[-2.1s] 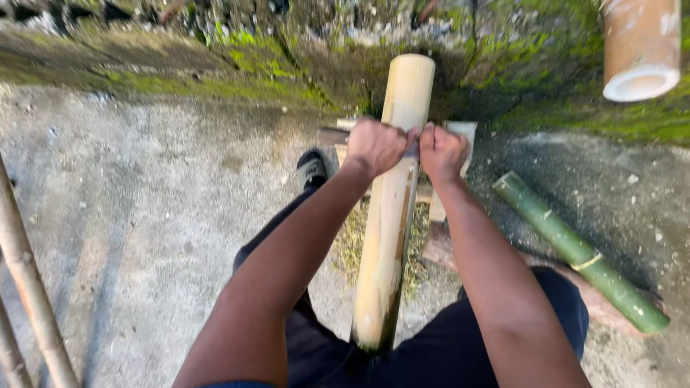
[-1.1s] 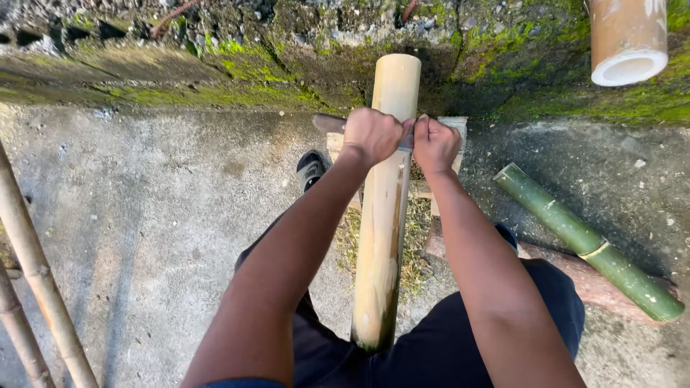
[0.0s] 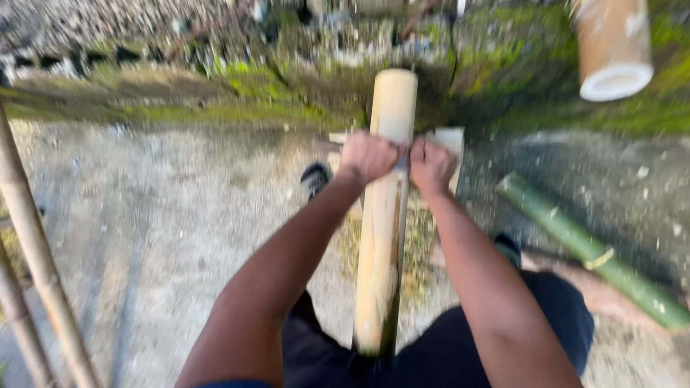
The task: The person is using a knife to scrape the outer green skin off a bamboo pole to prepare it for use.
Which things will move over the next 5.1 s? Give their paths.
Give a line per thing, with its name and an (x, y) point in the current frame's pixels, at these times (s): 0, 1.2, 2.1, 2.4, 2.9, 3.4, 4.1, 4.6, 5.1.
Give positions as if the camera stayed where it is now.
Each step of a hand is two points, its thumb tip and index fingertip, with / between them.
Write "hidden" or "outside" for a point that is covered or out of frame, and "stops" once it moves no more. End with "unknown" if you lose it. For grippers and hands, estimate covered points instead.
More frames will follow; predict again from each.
knife with wooden handle: (388, 158) (391, 151) (392, 148) (390, 178) (392, 162) (394, 165) (393, 203) (393, 219) (389, 246)
left hand: (400, 149)/(386, 150) (408, 138)/(381, 154) (407, 140)/(384, 153) (401, 170)/(383, 178) (405, 153)/(386, 165) (407, 155)/(388, 169) (403, 194)/(392, 198) (402, 213)/(389, 219) (400, 238)/(383, 248)
right hand: (418, 140)/(418, 151) (425, 133)/(420, 146) (423, 135)/(420, 147) (419, 160)/(415, 165) (422, 144)/(420, 156) (424, 149)/(422, 158) (423, 184)/(420, 196) (421, 202)/(423, 215) (419, 230)/(417, 237)

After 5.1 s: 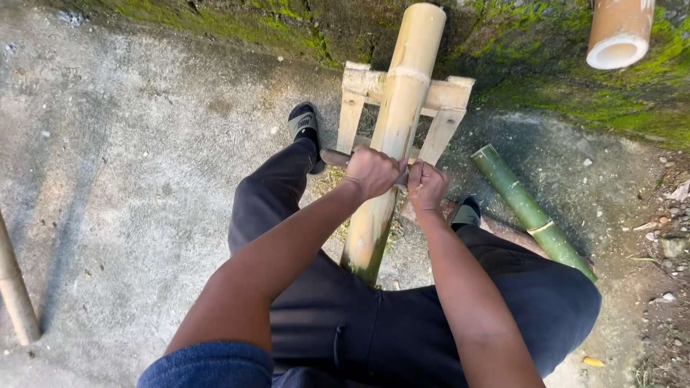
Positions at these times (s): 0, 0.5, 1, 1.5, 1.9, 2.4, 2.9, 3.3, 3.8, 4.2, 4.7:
knife with wooden handle: (387, 174) (384, 180) (377, 213) (365, 249) (388, 172) (395, 86) (392, 92) (398, 107) (401, 100) (401, 104) (406, 92)
left hand: (401, 164)/(381, 174) (400, 173)/(378, 181) (390, 208)/(364, 219) (381, 240)/(361, 248) (386, 175)/(385, 166) (412, 89)/(385, 86) (409, 99)/(380, 100) (410, 112)/(386, 112) (414, 102)/(387, 100) (415, 106)/(388, 105) (423, 92)/(397, 92)
right hand: (418, 160)/(413, 169) (417, 166)/(412, 178) (407, 195)/(403, 211) (395, 230)/(396, 242) (421, 158)/(419, 171) (428, 68)/(422, 85) (427, 75)/(419, 93) (432, 96)/(423, 114) (435, 83)/(428, 99) (434, 90)/(426, 108) (441, 75)/(434, 94)

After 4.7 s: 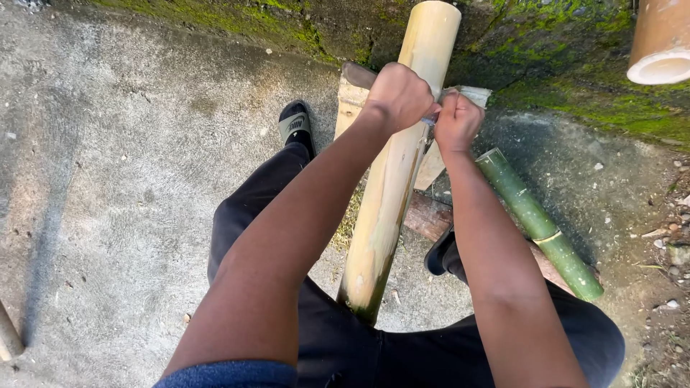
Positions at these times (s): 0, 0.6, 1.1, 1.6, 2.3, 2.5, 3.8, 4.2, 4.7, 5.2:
knife with wooden handle: (412, 108) (412, 116) (412, 114) (409, 116) (405, 123) (403, 126) (396, 144) (400, 125) (394, 137) (398, 133)
left hand: (432, 112)/(401, 110) (429, 119)/(398, 117) (414, 117)/(394, 120) (426, 119)/(402, 120) (427, 126)/(401, 128) (429, 129)/(403, 129) (415, 144)/(380, 144) (421, 128)/(384, 129) (413, 139)/(381, 136) (420, 138)/(387, 138)
right hand: (453, 89)/(444, 109) (448, 98)/(438, 116) (450, 103)/(441, 109) (446, 97)/(436, 114) (443, 105)/(432, 122) (442, 109)/(434, 125) (435, 131)/(428, 143) (439, 109)/(429, 121) (436, 121)/(426, 137) (438, 116)/(431, 132)

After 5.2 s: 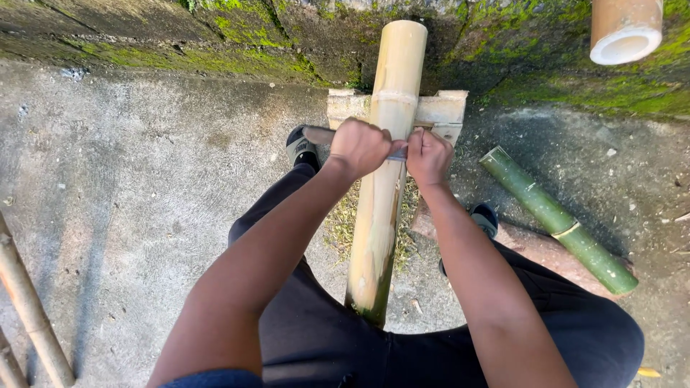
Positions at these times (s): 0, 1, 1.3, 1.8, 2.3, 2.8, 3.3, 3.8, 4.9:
knife with wooden handle: (381, 149) (381, 164) (381, 158) (383, 167) (381, 172) (373, 217) (367, 268) (387, 157) (385, 117)
left hand: (400, 151)/(371, 155) (401, 159)/(369, 162) (402, 154)/(375, 158) (402, 165)/(374, 168) (399, 171)/(374, 173) (392, 217)/(365, 220) (381, 272)/(353, 273) (392, 158)/(372, 168) (401, 118)/(373, 124)
right hand: (417, 129)/(414, 144) (418, 144)/(411, 157) (417, 136)/(412, 151) (419, 149)/(412, 164) (418, 154)/(414, 168) (406, 201)/(404, 212) (396, 250)/(394, 262) (414, 134)/(413, 147) (421, 94)/(415, 109)

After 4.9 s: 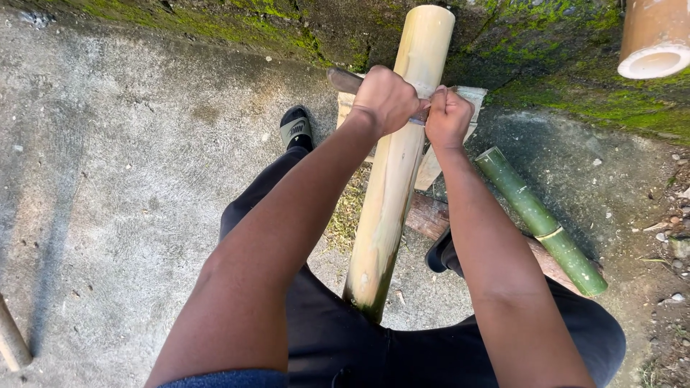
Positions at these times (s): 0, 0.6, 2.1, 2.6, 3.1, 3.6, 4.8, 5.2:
knife with wooden handle: (401, 107) (404, 102) (400, 117) (393, 132) (391, 137) (393, 132) (394, 137) (393, 146)
left hand: (421, 109)/(390, 113) (422, 100)/(395, 106) (406, 118)/(381, 121) (406, 136)/(380, 140) (399, 138)/(378, 145) (401, 135)/(380, 140) (401, 139)/(374, 144) (395, 146)/(380, 152)
right hand: (440, 87)/(431, 102) (440, 78)/(429, 97) (437, 100)/(429, 116) (433, 115)/(425, 132) (429, 120)/(423, 137) (429, 115)/(423, 129) (430, 120)/(426, 136) (431, 126)/(423, 145)

